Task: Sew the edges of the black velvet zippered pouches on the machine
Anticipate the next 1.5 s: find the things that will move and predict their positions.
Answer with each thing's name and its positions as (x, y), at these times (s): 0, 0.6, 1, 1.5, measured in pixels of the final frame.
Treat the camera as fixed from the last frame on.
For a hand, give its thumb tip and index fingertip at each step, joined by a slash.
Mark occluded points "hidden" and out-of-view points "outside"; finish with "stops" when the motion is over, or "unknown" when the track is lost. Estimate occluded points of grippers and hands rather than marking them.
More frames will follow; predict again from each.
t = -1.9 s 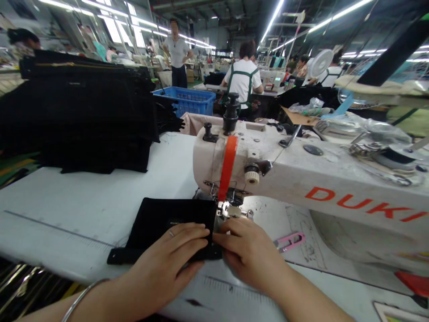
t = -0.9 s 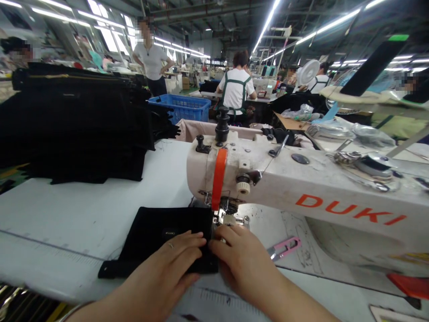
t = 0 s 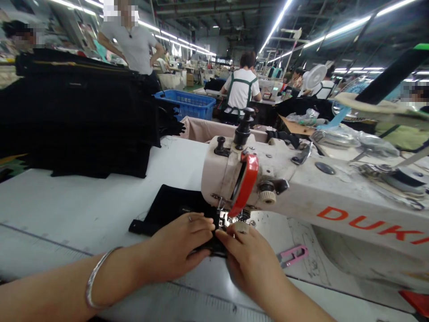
black velvet zippered pouch: (180, 213) (190, 192) (182, 201) (183, 193)
left hand: (208, 250)/(218, 237) (205, 225)/(213, 219) (212, 232)/(218, 232) (215, 222)/(217, 222)
right hand: (231, 248)/(215, 233) (236, 233)/(231, 230) (225, 239)/(217, 236) (227, 230)/(219, 228)

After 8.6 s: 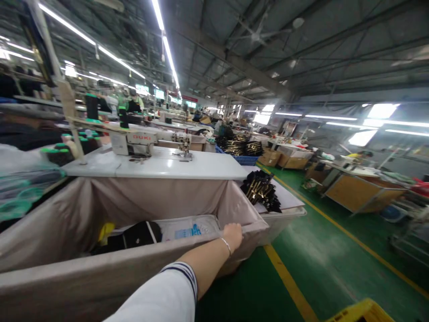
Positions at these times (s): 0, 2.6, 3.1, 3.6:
black flap bag with metal clasp and white trim: (134, 237) (191, 209) (245, 252) (261, 254)
left hand: (247, 240)/(246, 233) (170, 200)/(174, 196) (247, 236)/(246, 223) (314, 285)/(336, 269)

